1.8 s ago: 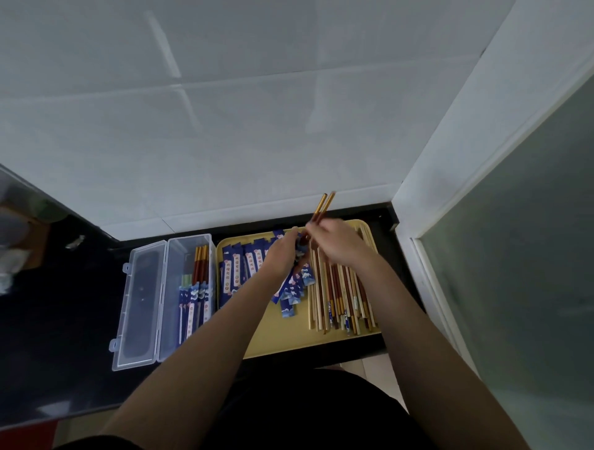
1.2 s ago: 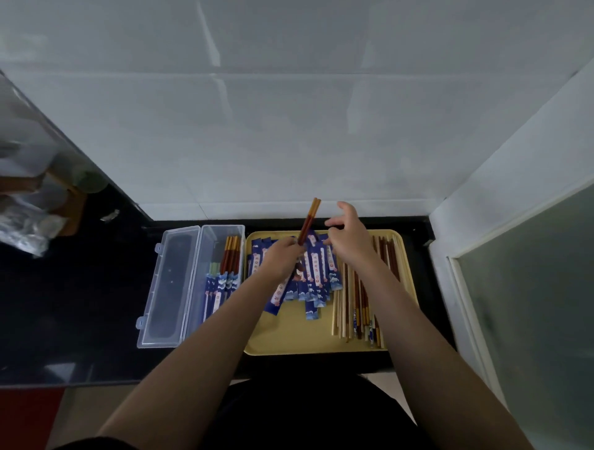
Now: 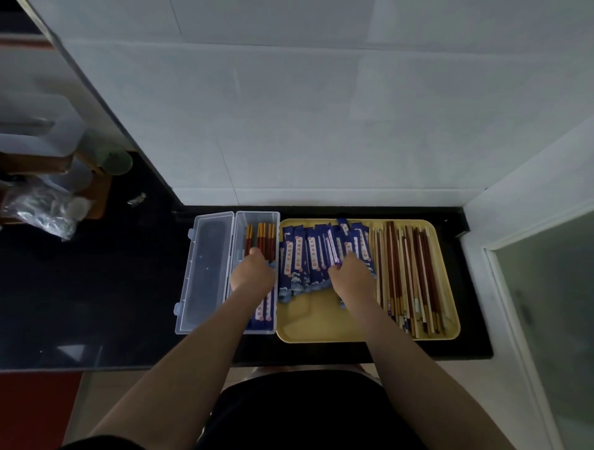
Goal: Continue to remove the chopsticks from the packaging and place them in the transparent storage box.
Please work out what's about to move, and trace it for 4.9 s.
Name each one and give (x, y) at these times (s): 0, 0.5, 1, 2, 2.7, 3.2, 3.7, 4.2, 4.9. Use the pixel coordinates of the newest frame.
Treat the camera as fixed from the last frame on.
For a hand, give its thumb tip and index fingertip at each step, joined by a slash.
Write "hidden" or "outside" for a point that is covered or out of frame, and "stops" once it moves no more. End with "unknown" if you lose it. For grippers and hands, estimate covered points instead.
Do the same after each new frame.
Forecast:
blue paper chopstick sleeve: (249, 318) (245, 292) stops
blue paper chopstick sleeve: (333, 249) (367, 250) (357, 274) (359, 284) (357, 287) (368, 277) (370, 268) (382, 285) (379, 294)
brown gold-topped chopstick: hidden hidden hidden hidden (412, 258) (459, 221) (443, 217) (422, 244) (403, 268)
left hand: (263, 267)/(259, 262) (368, 253)/(357, 251) (370, 250)/(368, 260) (365, 252)/(372, 266) (361, 250)/(375, 270) (378, 256)/(386, 267) (374, 250)/(382, 263) (404, 261)/(408, 268) (397, 269)/(401, 276)
right hand: (337, 264)/(346, 259) (380, 242)/(374, 253) (395, 285)/(401, 286) (396, 291)/(401, 285) (406, 281)/(410, 270) (484, 200)/(466, 205) (459, 198)/(445, 207) (427, 235)/(418, 239) (410, 252)/(397, 258)

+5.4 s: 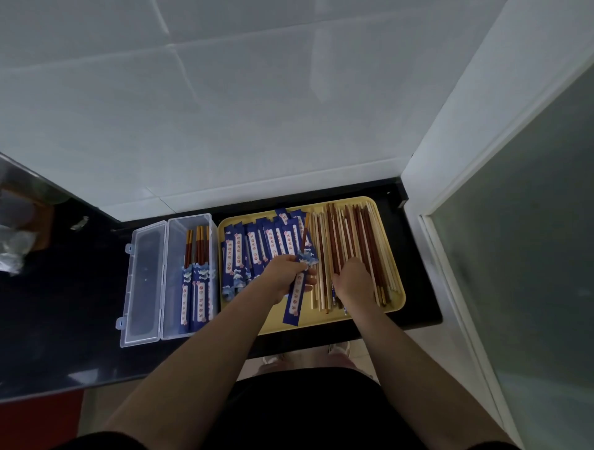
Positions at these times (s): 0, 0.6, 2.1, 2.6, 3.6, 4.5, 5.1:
blue paper chopstick sleeve: (297, 291) (297, 284) (234, 281) (191, 288) hidden hidden hidden
brown gold-topped chopstick: (303, 246) (300, 239) (250, 223) (191, 232) hidden hidden hidden
brown gold-topped chopstick: hidden (345, 238) (253, 220) (193, 232) hidden hidden hidden
blue paper chopstick sleeve: hidden hidden hidden hidden (265, 229) (279, 279) (279, 281)
left hand: (305, 266)/(308, 264) (304, 258)/(306, 252) (249, 230)/(245, 247) (195, 240)/(197, 246) (200, 259)/(200, 240) (295, 252)/(293, 255) (303, 254)/(293, 260)
right hand: (337, 272)/(346, 268) (350, 252)/(349, 243) (250, 206)/(241, 221) (274, 248)/(278, 252) (279, 246)/(280, 251) (334, 278)/(338, 279) (332, 242)/(326, 229)

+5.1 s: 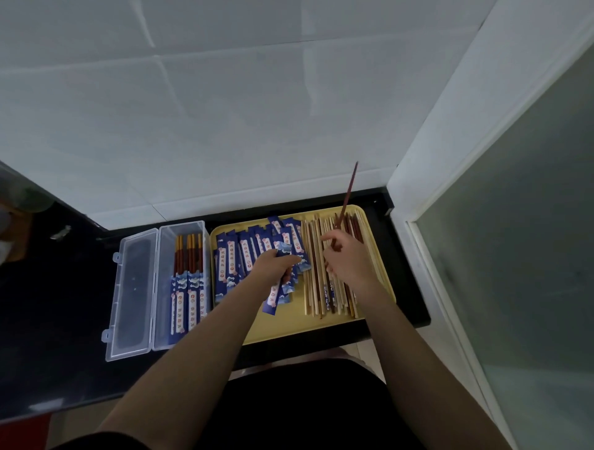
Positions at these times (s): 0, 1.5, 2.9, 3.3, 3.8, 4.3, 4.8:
blue paper chopstick sleeve: (276, 286) (314, 274) (309, 276) (310, 262) (307, 260) (269, 277) (191, 302)
brown gold-topped chopstick: (344, 206) (331, 223) (322, 231) (322, 236) (322, 223) (281, 224) (191, 253)
brown gold-topped chopstick: hidden hidden (367, 199) (370, 192) (324, 223) (284, 224) (194, 252)
left hand: (298, 258)/(289, 265) (341, 231)/(335, 240) (311, 228)/(325, 245) (308, 221)/(323, 249) (311, 211)/(324, 241) (281, 234)/(282, 234) (191, 262)/(192, 267)
right hand: (327, 246)/(321, 234) (360, 205)/(351, 225) (367, 186)/(357, 193) (382, 166)/(369, 184) (349, 185)/(358, 162) (313, 220)/(311, 216) (283, 272)/(290, 251)

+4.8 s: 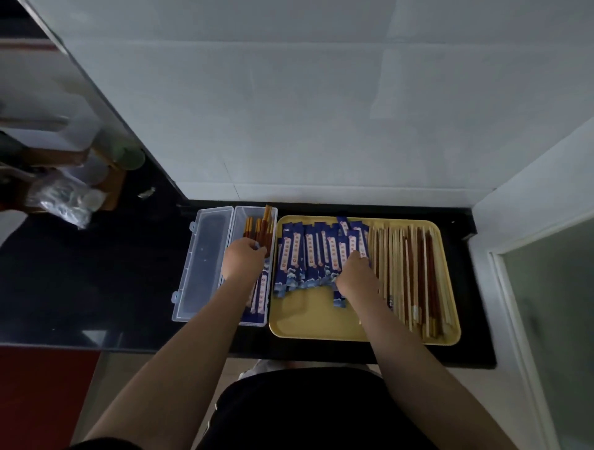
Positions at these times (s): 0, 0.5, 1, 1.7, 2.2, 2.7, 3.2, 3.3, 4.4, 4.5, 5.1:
blue paper chopstick sleeve: hidden hidden hidden (372, 260) (363, 290) (372, 296) (374, 301) (374, 302) (374, 279) (375, 280) (382, 282)
brown gold-topped chopstick: hidden hidden hidden hidden hidden hidden hidden hidden (459, 212) (458, 211) (404, 247)
left hand: (260, 247)/(260, 252) (255, 271)/(254, 262) (292, 245)/(292, 246) (381, 265)/(372, 254) (373, 258)/(380, 280) (387, 283)/(383, 287) (388, 284)/(387, 288) (388, 284)/(388, 289) (377, 254)/(386, 272) (379, 254)/(388, 273) (389, 249)/(398, 267)
right hand: (345, 276)/(354, 257) (343, 280)/(360, 259) (346, 280)/(352, 279) (378, 252)/(379, 246) (418, 299)/(421, 300) (417, 291)/(421, 287) (422, 291)/(421, 293) (421, 290)/(420, 292) (454, 213)/(445, 217) (452, 213)/(445, 218) (417, 266)/(415, 270)

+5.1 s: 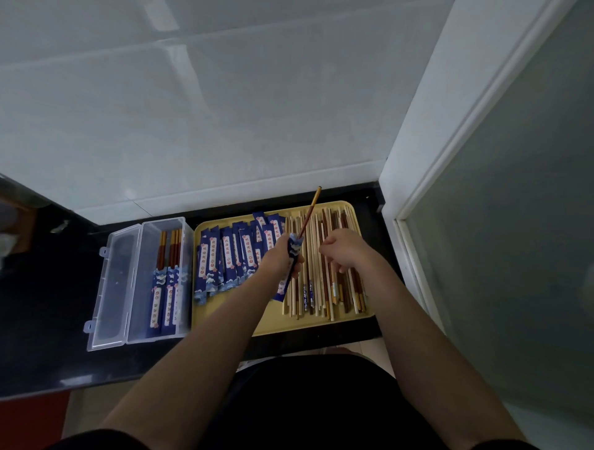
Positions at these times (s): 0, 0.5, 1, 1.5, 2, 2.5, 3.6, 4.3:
blue paper chopstick sleeve: (288, 268) (289, 288) (290, 294) (290, 289) (275, 283) (281, 270) (210, 284) (157, 310)
brown gold-topped chopstick: (303, 229) (298, 244) (298, 251) (296, 245) (283, 234) (292, 235) (230, 226) (163, 250)
brown gold-topped chopstick: hidden hidden hidden (318, 245) (323, 200) (315, 197) (232, 225) (166, 250)
left hand: (289, 235)/(301, 251) (297, 260)/(299, 263) (299, 265)/(296, 270) (295, 261)/(299, 263) (295, 252)/(291, 253) (304, 255)/(298, 255) (230, 233)/(235, 238) (163, 276)/(165, 259)
right hand: (320, 246)/(323, 250) (323, 270)/(328, 263) (322, 269)/(323, 270) (318, 252)/(320, 249) (325, 191)/(318, 201) (313, 192)/(307, 205) (252, 218)/(259, 191) (251, 270)/(267, 249)

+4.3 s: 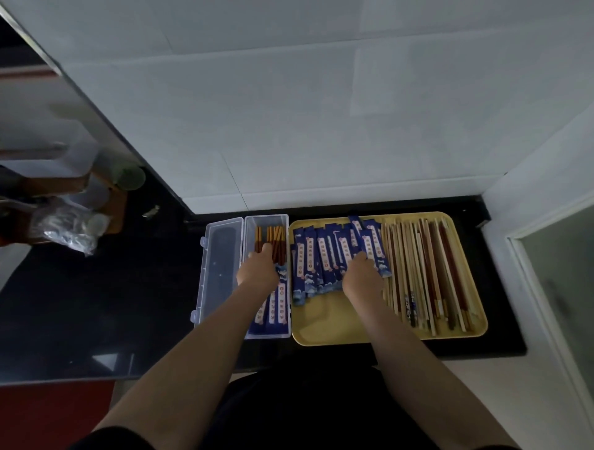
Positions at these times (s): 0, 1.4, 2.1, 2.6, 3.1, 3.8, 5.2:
blue paper chopstick sleeve: hidden (389, 290) (402, 291) (397, 294) (396, 289) (396, 260) (389, 275)
brown gold-topped chopstick: hidden hidden hidden hidden (453, 249) (485, 207) (395, 257)
left hand: (267, 273)/(268, 256) (405, 266)/(394, 280) (417, 269)/(411, 273) (410, 274)/(404, 280) (407, 271)/(407, 268) (403, 267)/(401, 270) (396, 276)/(392, 286)
right hand: (350, 275)/(365, 255) (438, 284)/(441, 279) (443, 279)/(442, 274) (432, 287)/(433, 282) (440, 269)/(441, 262) (503, 182)/(480, 199) (396, 279)/(401, 277)

